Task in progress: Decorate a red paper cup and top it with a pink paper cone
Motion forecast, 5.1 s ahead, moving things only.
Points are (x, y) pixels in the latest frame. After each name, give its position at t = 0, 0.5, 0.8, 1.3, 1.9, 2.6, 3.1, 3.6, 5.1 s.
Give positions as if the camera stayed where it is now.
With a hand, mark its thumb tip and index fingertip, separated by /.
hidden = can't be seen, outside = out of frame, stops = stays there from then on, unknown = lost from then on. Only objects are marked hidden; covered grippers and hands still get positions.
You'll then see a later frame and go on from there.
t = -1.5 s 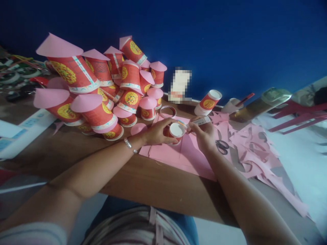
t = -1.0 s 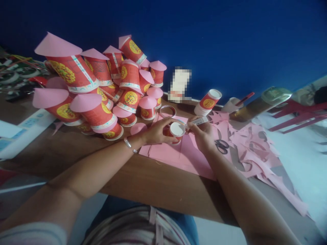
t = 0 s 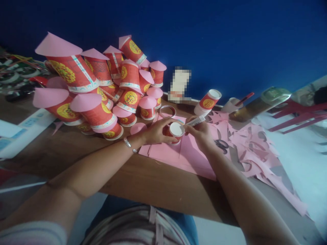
white glue tube: (196, 121) (196, 122) (198, 121) (203, 117) (202, 109) (201, 100) (206, 118) (202, 121) (200, 122)
right hand: (181, 126)/(188, 124) (183, 126)/(187, 126) (186, 123)/(190, 124) (193, 114)/(192, 115) (189, 93)/(181, 82) (193, 99)/(196, 82) (198, 117)/(200, 114) (194, 119)/(195, 122) (190, 122)/(193, 123)

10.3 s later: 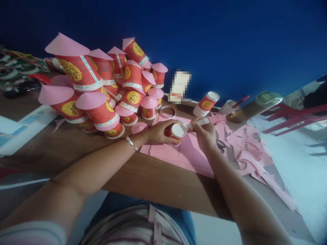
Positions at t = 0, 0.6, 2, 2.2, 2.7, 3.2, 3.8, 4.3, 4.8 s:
white glue tube: (200, 122) (197, 120) (187, 119) (187, 119) (181, 117) (182, 118) (182, 119) (182, 122) (186, 128)
left hand: (179, 143)/(183, 128) (179, 145)/(185, 127) (175, 120)/(173, 117) (176, 119)/(174, 116) (177, 118)/(175, 117) (177, 117)/(175, 117) (170, 112)/(170, 113) (174, 117)/(172, 115) (170, 118)/(171, 115)
right hand: (190, 122)/(193, 124) (193, 120)/(197, 119) (189, 120)/(186, 122) (192, 118)/(186, 123) (184, 118)/(178, 122) (182, 122)/(181, 119) (184, 123)/(182, 122) (182, 125)/(181, 125) (185, 127)/(184, 127)

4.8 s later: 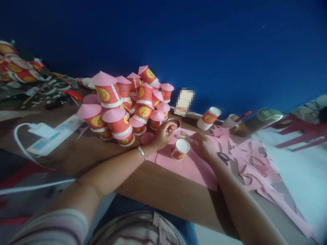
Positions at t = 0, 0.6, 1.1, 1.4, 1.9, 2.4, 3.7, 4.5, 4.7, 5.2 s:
white glue tube: (190, 140) hidden hidden hidden (197, 138) stops
pink paper cone: (147, 138) hidden hidden hidden (159, 135) hidden (185, 144) stops
left hand: (176, 130)/(177, 127) (163, 142)/(169, 139) (152, 146)/(162, 135) (149, 142)/(157, 137) (157, 140)/(167, 131) (185, 135)/(196, 132) (183, 142)/(173, 142) (178, 146)/(172, 142) stops
right hand: (189, 138)/(188, 138) (189, 142)/(185, 140) (188, 141)/(187, 140) (188, 141)/(186, 138) (192, 135)/(191, 133) (191, 135)/(189, 136) (191, 147)/(192, 156) stops

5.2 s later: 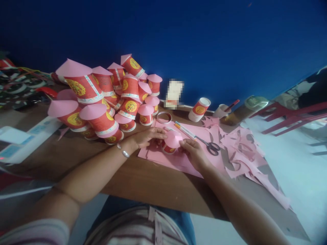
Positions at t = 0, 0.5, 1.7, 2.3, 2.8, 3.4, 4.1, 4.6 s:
left hand: (169, 139)/(163, 138) (169, 140)/(163, 139) (172, 139)/(164, 138) (170, 133)/(162, 133) (176, 146)/(179, 127) (175, 145)/(177, 130) (174, 138)/(175, 127) (173, 133)/(173, 130)
right hand: (179, 141)/(181, 150) (179, 142)/(181, 150) (177, 142)/(181, 147) (183, 138)/(183, 145) (177, 144)/(188, 126) (176, 144)/(185, 126) (174, 145)/(184, 126) (173, 145)/(182, 127)

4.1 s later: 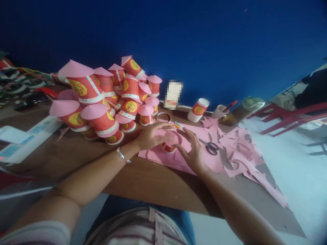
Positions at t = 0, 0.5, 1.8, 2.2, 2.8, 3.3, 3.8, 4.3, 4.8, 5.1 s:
left hand: (173, 138)/(175, 126) (172, 133)/(172, 130) (170, 129)/(169, 129) (171, 133)/(170, 129) (173, 139)/(173, 130) (171, 142)/(174, 130) (175, 146)/(177, 133) (176, 153)/(179, 138) (175, 155)/(175, 136) (176, 155)/(176, 135)

